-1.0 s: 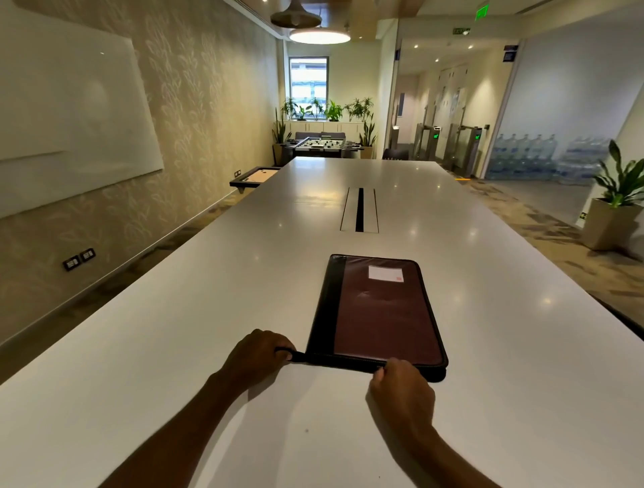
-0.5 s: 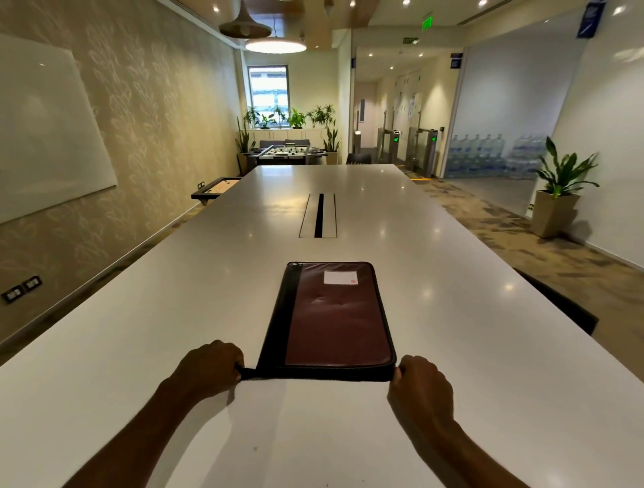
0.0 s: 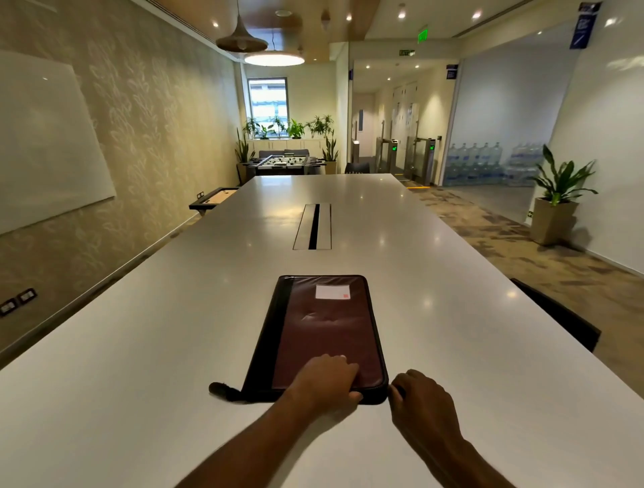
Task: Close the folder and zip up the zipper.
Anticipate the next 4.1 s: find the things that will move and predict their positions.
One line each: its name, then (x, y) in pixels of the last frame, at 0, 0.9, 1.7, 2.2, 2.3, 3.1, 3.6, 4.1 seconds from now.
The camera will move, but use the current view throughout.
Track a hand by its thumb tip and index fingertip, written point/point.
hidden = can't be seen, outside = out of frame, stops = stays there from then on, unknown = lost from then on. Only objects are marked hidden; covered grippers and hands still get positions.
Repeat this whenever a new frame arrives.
maroon zippered folder with black trim: (319, 332) (319, 331) (337, 332) (339, 335) (339, 335) (341, 329) (324, 326) (318, 329)
left hand: (358, 393)/(348, 375) (360, 387)/(358, 367) (384, 292)/(374, 284) (377, 288)/(376, 286) (375, 285)/(374, 284) (359, 269)/(356, 267) (336, 274)/(325, 270) (278, 269)/(277, 269)
right hand: (392, 386)/(402, 402) (382, 307)/(387, 317) (362, 313)/(371, 321) (364, 313)/(371, 322) (364, 314)/(372, 326) (359, 316)/(365, 316) stops

